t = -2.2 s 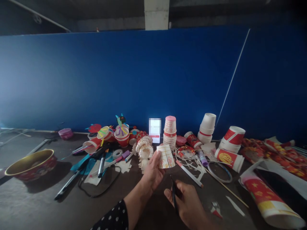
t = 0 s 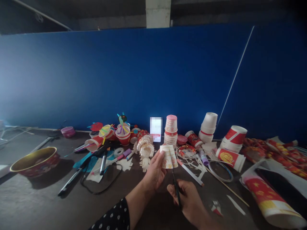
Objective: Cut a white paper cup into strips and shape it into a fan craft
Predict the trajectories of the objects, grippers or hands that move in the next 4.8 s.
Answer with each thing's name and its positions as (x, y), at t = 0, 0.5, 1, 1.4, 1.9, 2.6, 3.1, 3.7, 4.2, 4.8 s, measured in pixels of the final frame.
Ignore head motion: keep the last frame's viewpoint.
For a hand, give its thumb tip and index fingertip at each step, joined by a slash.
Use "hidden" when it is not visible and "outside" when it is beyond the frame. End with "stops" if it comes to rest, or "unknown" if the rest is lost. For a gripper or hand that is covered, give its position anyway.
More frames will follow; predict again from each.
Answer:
white patterned paper cup: (168, 157) (169, 157) (169, 157) (169, 157) (169, 157) (169, 157) (166, 158) (164, 156) (159, 151) (165, 155)
black-handled scissors: (175, 180) (176, 181) (176, 181) (176, 181) (176, 181) (176, 181) (175, 182) (176, 182) (173, 185) (173, 185)
left hand: (165, 150)/(167, 145) (166, 151)/(168, 145) (166, 151)/(167, 145) (166, 151)/(167, 145) (166, 151)/(167, 145) (164, 151)/(167, 148) (161, 151)/(167, 150) (158, 148)/(163, 148) (152, 144)/(160, 143) (160, 147)/(162, 143)

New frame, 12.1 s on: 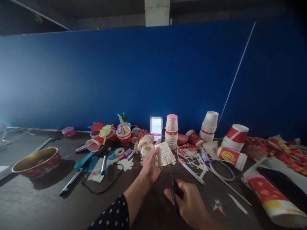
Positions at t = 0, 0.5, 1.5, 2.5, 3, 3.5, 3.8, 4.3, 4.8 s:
white patterned paper cup: (165, 154) (166, 156) (167, 155) (170, 159) stops
left hand: (159, 147)/(159, 140) (161, 148)/(161, 141) (162, 148)/(161, 140) (166, 151)/(165, 142) (165, 150)/(165, 142) (164, 149)/(164, 141) (164, 149)/(164, 141) (164, 148)/(165, 142) (162, 148)/(170, 149)

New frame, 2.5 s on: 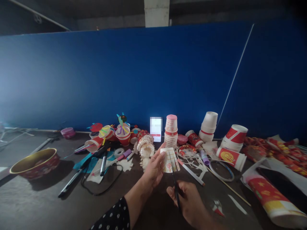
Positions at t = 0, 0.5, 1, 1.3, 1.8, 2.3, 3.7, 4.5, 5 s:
white patterned paper cup: (169, 160) (169, 159) (169, 159) (169, 159) (169, 158) (168, 158) (164, 156) stops
left hand: (166, 152)/(165, 143) (164, 151)/(164, 143) (164, 150)/(164, 142) (164, 149)/(164, 142) (163, 149)/(165, 142) (162, 149)/(170, 150) (158, 147)/(163, 143) (159, 148)/(160, 141) (160, 148)/(160, 141)

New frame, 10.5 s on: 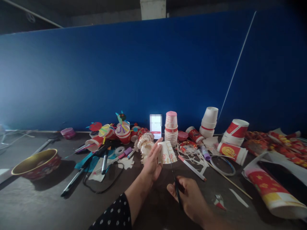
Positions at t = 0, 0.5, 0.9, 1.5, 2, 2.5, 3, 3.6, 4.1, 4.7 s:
left hand: (161, 144)/(161, 138) (161, 144)/(161, 138) (161, 144)/(161, 138) (161, 144)/(160, 138) (164, 146)/(163, 139) (165, 147)/(166, 139) (165, 147)/(165, 139) (166, 147)/(165, 139) (166, 147)/(165, 139) (162, 144)/(169, 144)
right hand: (166, 186)/(176, 194) (164, 186)/(178, 195) (164, 185)/(179, 196) (165, 185)/(178, 200) (166, 183)/(177, 198) (166, 183)/(177, 197) (167, 183)/(177, 197) (167, 182)/(177, 197) (167, 181)/(178, 197) (171, 179)/(177, 196)

